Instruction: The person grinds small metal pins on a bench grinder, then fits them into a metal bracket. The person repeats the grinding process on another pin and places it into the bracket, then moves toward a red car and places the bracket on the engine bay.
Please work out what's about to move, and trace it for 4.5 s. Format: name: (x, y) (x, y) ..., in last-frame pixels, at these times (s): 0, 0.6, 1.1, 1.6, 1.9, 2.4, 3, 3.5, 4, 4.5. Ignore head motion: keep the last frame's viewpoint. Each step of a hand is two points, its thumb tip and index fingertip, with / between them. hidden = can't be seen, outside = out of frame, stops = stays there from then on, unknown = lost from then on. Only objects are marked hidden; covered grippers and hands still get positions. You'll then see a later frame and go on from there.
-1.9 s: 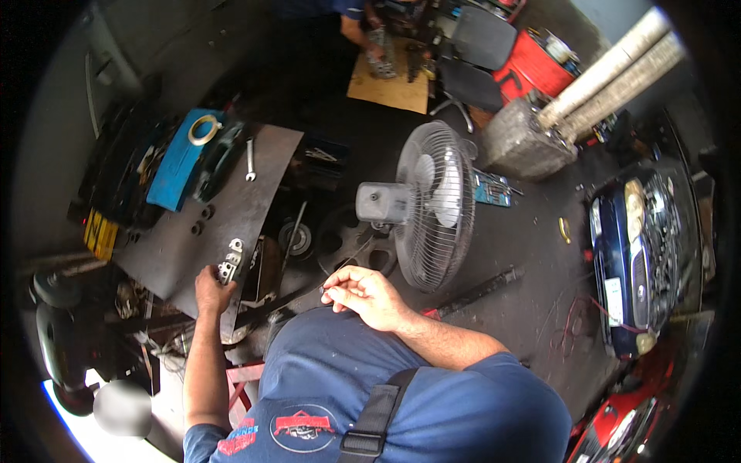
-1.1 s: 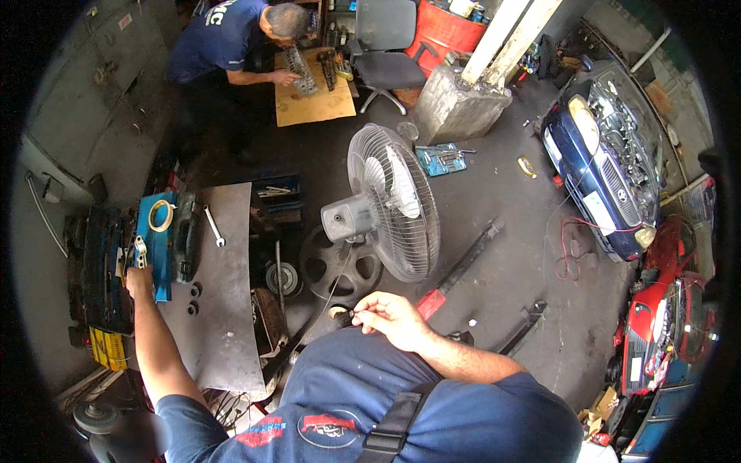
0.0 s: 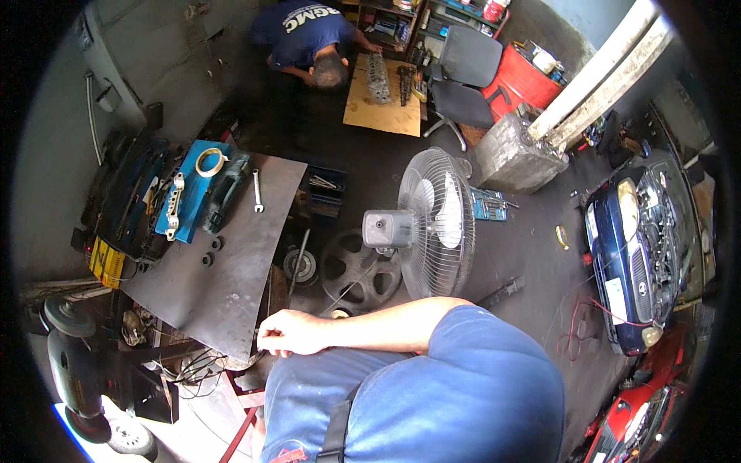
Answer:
small metal pin: hidden hidden (207, 393) (196, 380) (182, 358) (189, 357) (203, 330) (201, 320) (199, 310) (155, 287)
left hand: (282, 412)/(275, 394) (212, 378)/(216, 376) (206, 399)/(217, 406) (195, 387)/(206, 386) (187, 364)/(186, 364) (184, 360)/(192, 368) (209, 335)/(206, 335) (209, 330)/(209, 329) (194, 316)/(198, 316) (169, 346)/(173, 344)
right hand: (264, 348)/(266, 348) (208, 382)/(211, 376) (203, 392)/(206, 390) (194, 378)/(198, 377) (183, 356)/(186, 353) (190, 358)/(191, 354) (206, 336)/(210, 332) (203, 341)/(208, 335) (203, 315)/(207, 311) (162, 289)/(163, 286)

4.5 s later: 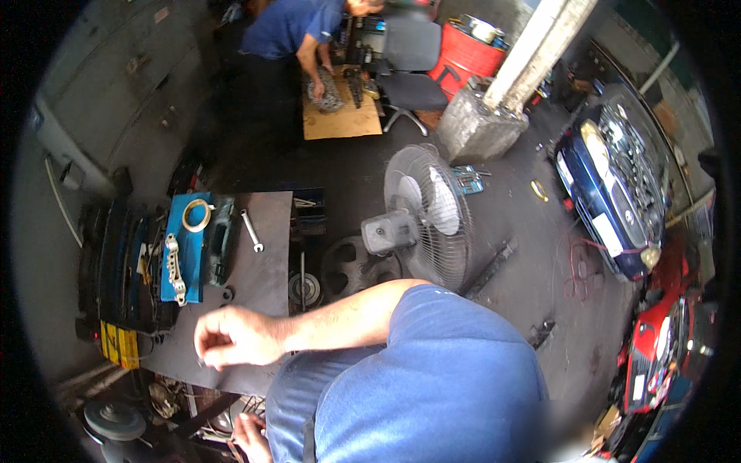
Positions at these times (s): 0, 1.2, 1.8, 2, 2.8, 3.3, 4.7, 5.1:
small metal pin: (201, 362) (195, 415) (187, 427) (179, 426) (150, 414) stops
left hand: (227, 410)/(229, 407) (203, 419)/(187, 417) (194, 433)/(182, 426) (187, 434)/(177, 426) (156, 418)/(153, 410) stops
right hand: (209, 362)/(208, 358) (206, 411)/(192, 408) (200, 427)/(180, 421) (183, 425)/(169, 421) (148, 412)/(141, 407) stops

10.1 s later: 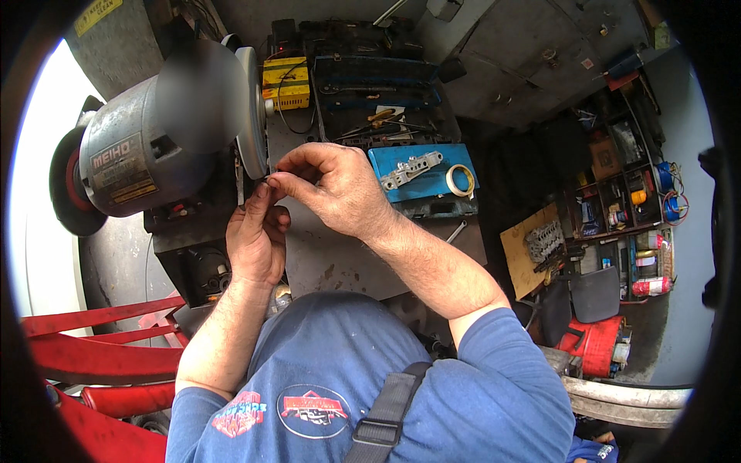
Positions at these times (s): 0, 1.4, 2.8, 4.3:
small metal pin: (265, 179) (270, 179) (266, 180) (286, 191)
left hand: (255, 184)/(269, 183) (260, 189)/(267, 183) (258, 184)/(267, 181) (269, 195)/(274, 184)
right hand: (277, 181)/(282, 169) (281, 187)/(282, 168) (280, 179)/(286, 171) (294, 204)/(297, 184)

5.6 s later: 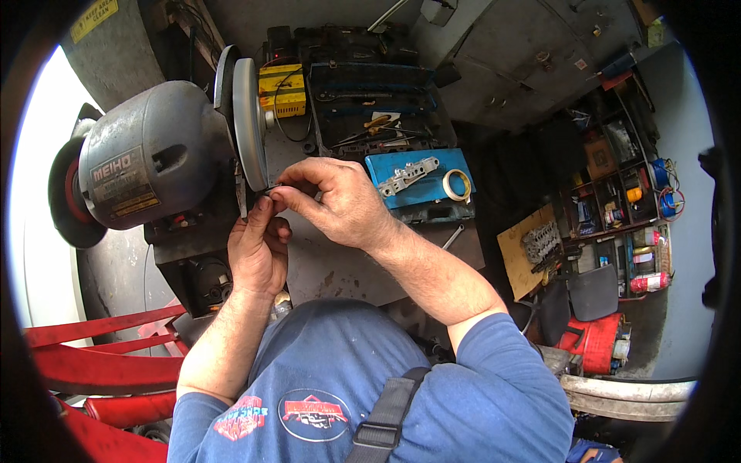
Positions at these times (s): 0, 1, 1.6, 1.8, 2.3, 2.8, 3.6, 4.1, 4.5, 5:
small metal pin: (266, 192) (375, 307) (383, 314) (374, 314) (302, 246) (262, 191) (262, 185) (265, 187) (268, 184) (284, 204)
left hand: (258, 197)/(268, 194) (357, 320)/(354, 293) (368, 324)/(366, 302) (364, 322)/(362, 303) (292, 253)/(294, 239) (256, 200)/(263, 194) (253, 196)/(265, 188) (259, 193)/(263, 195) (258, 192)/(269, 187) (273, 215)/(280, 207)
right hand: (281, 195)/(286, 183) (386, 318)/(395, 305) (393, 325)/(401, 319) (381, 326)/(386, 311) (312, 256)/(305, 246) (270, 197)/(269, 191) (269, 190)/(267, 189) (270, 184)/(267, 193) (274, 178)/(269, 195) (298, 203)/(284, 206)

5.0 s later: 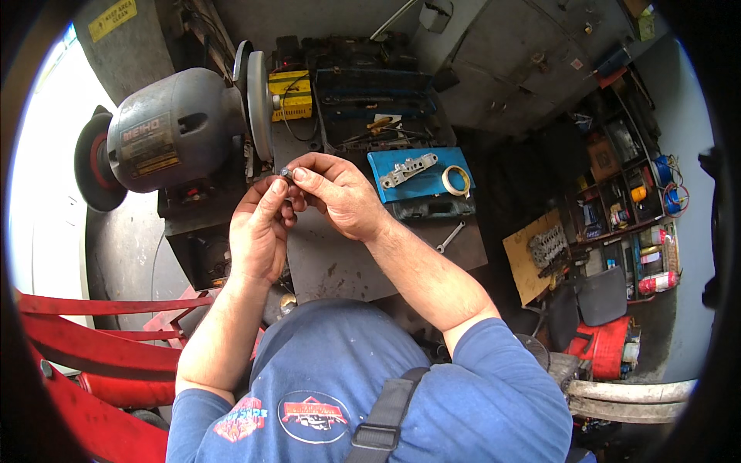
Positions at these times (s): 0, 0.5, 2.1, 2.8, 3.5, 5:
small metal pin: (286, 174) (272, 166) (274, 172) (269, 167) (288, 170) (270, 166)
left hand: (275, 182)/(283, 179) (264, 174)/(277, 172) (268, 176)/(269, 176) (264, 176)/(271, 173) (269, 182)/(277, 175) (262, 175)/(271, 169)
right hand: (298, 171)/(286, 175) (279, 164)/(274, 173) (274, 180)/(276, 165) (274, 170)/(278, 162) (288, 181)/(295, 162) (279, 172)/(279, 166)

